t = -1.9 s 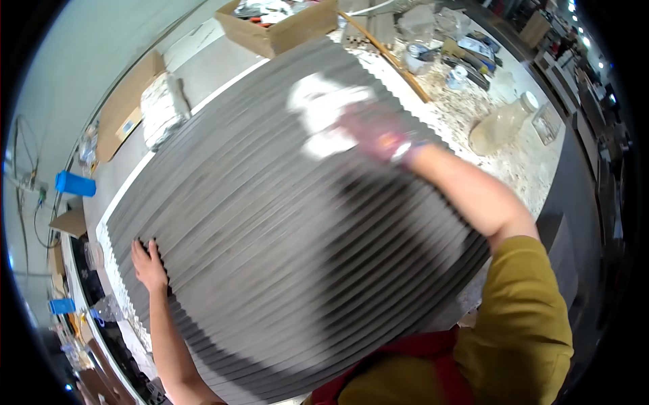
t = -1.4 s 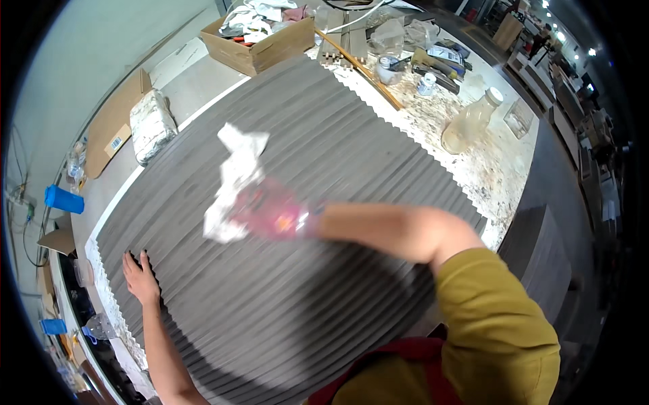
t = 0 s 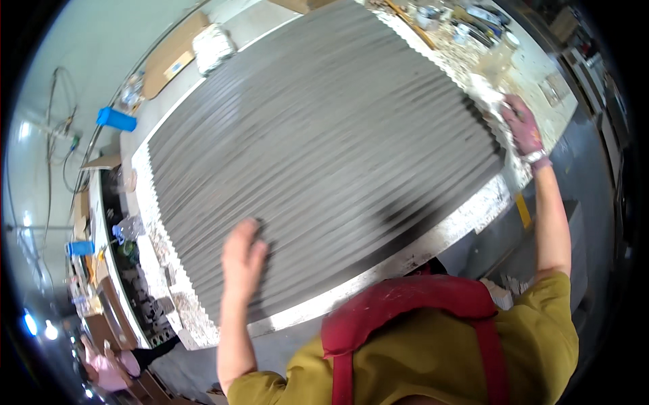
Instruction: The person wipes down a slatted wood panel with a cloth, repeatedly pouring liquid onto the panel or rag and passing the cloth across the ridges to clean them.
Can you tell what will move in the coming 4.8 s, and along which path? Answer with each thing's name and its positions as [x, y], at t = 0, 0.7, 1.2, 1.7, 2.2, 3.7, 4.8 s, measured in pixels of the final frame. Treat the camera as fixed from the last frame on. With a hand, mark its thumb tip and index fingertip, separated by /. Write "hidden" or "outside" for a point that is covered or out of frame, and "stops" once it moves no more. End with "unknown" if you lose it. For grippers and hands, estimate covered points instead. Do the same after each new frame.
white cloth rag: [489, 101] [498, 100] [498, 100] [498, 100] [498, 100] [498, 100] [500, 114]
gray wooden slat panel: [314, 157] [314, 157] [314, 157] [338, 145] [329, 149] [316, 161] [316, 161]
left hand: [263, 247]/[253, 226] [325, 288]/[314, 262] [186, 122]/[175, 110] [219, 71]/[203, 73] [226, 86]/[218, 92] [292, 302]/[261, 280] [331, 269]/[302, 231]
right hand: [503, 110]/[502, 99] [482, 140]/[479, 135] [377, 269]/[383, 266] [366, 258]/[377, 263] [366, 254]/[376, 264] [486, 112]/[487, 92] [513, 94]/[502, 83]

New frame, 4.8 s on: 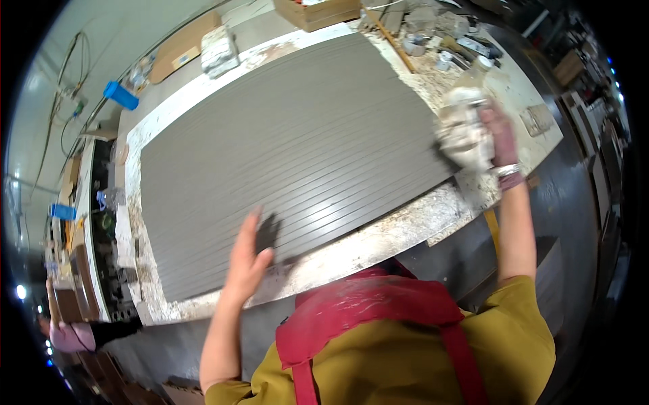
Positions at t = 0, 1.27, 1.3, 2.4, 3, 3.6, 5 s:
white cloth rag: [463, 130] [317, 61] [325, 55] [314, 53] [330, 77] [296, 117] [158, 200]
left hand: [274, 250]/[256, 213] [341, 71]/[337, 60] [331, 61]/[328, 51] [310, 64]/[303, 60] [327, 95]/[325, 83] [300, 141]/[298, 125] [162, 221]/[153, 211]
right hand: [478, 111]/[469, 101] [413, 185]/[419, 158] [414, 185]/[420, 158] [420, 160]/[423, 132] [420, 153]/[423, 128] [425, 147]/[427, 124] [401, 138]/[399, 116]

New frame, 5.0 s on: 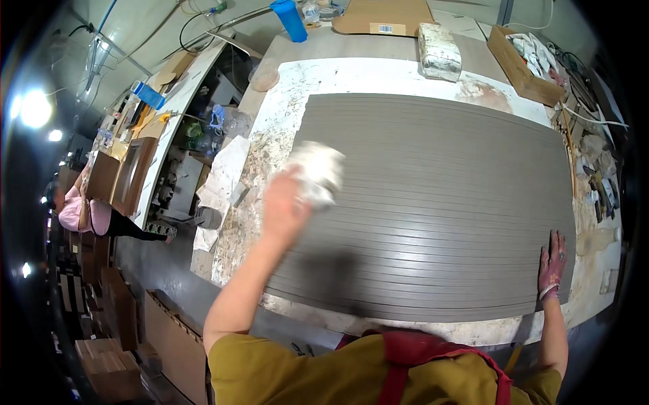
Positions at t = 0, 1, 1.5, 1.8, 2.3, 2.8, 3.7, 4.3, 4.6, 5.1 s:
white cloth rag: [314, 174] [431, 126] [422, 100] [492, 196] [406, 161] [562, 192] [292, 264] [482, 298] [561, 297] [582, 305]
left hand: [311, 203]/[304, 185] [431, 146]/[432, 122] [421, 108]/[419, 87] [471, 201]/[482, 184] [388, 187]/[392, 167] [261, 297]/[231, 274] [292, 290]/[270, 274] [448, 292]/[452, 281] [555, 284]/[545, 282] [594, 301]/[594, 294]
right hand: [546, 252]/[554, 234] [546, 253]/[556, 237] [545, 256]/[555, 238] [544, 255]/[554, 239] [540, 248]/[554, 232] [559, 194]/[564, 185] [293, 283]/[289, 272] [518, 292]/[496, 269] [576, 317]/[576, 305] [587, 294]/[583, 277]

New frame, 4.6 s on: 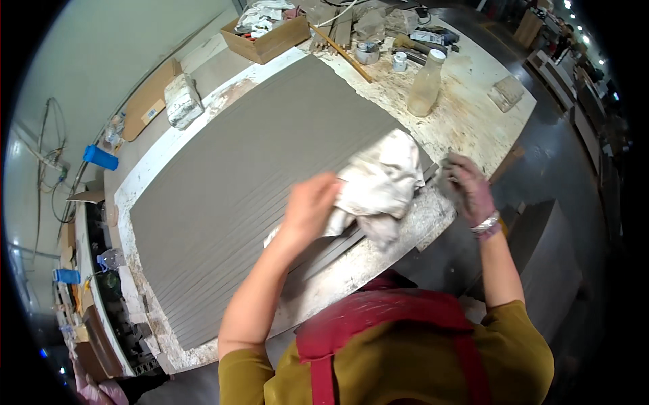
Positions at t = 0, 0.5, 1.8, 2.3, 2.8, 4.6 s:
white cloth rag: [377, 184] [455, 151] [422, 61] [450, 133] [441, 139] [411, 148]
clear plastic bottle with white cap: [426, 85] [426, 85] [412, 88] [411, 102] [398, 94] [403, 75]
left hand: [342, 185]/[335, 193] [450, 137]/[444, 132] [428, 105]/[420, 88] [408, 113]/[428, 97] [396, 99]/[414, 87] [361, 130]/[342, 93]
right hand: [456, 168]/[449, 158] [458, 135]/[440, 128] [422, 78]/[432, 49] [468, 116]/[457, 108] [461, 126]/[448, 117] [440, 159]/[436, 148]

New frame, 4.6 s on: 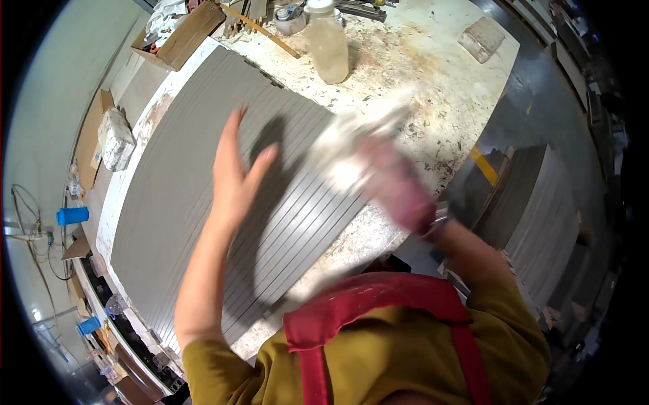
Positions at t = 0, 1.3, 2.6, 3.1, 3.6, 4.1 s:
white cloth rag: [355, 144] [330, 172] [330, 115] [310, 117] [334, 147] [272, 143]
left hand: [274, 152]/[239, 109] [245, 331]/[220, 311] [246, 332]/[220, 312] [248, 332]/[223, 312] [236, 343]/[198, 329] [231, 351]/[194, 340]
right hand: [397, 149]/[388, 140] [325, 207]/[318, 192] [310, 149]/[320, 114] [293, 155]/[297, 122] [319, 175]/[317, 143] [278, 184]/[268, 168]

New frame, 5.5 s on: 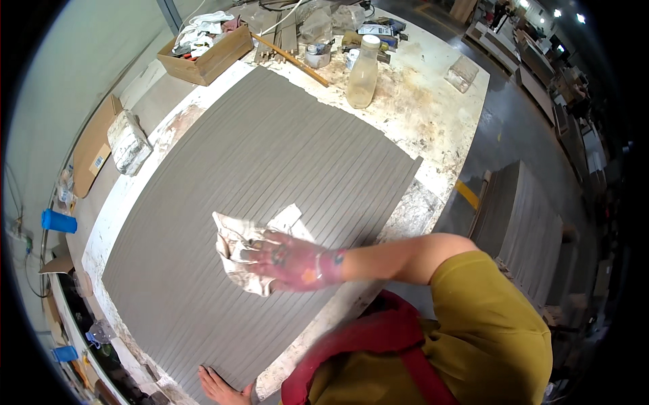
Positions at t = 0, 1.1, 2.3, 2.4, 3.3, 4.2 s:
white cloth rag: [248, 248] [187, 314] [265, 89] [278, 76] [256, 86] [230, 90]
left hand: [251, 383]/[207, 367] [260, 379]/[212, 369] [138, 220]/[128, 216] stops
right hand: [265, 264]/[243, 244] [212, 327]/[187, 321] [252, 131]/[246, 114] [262, 108]/[260, 93] [241, 110]/[248, 91] [225, 103]/[222, 93]

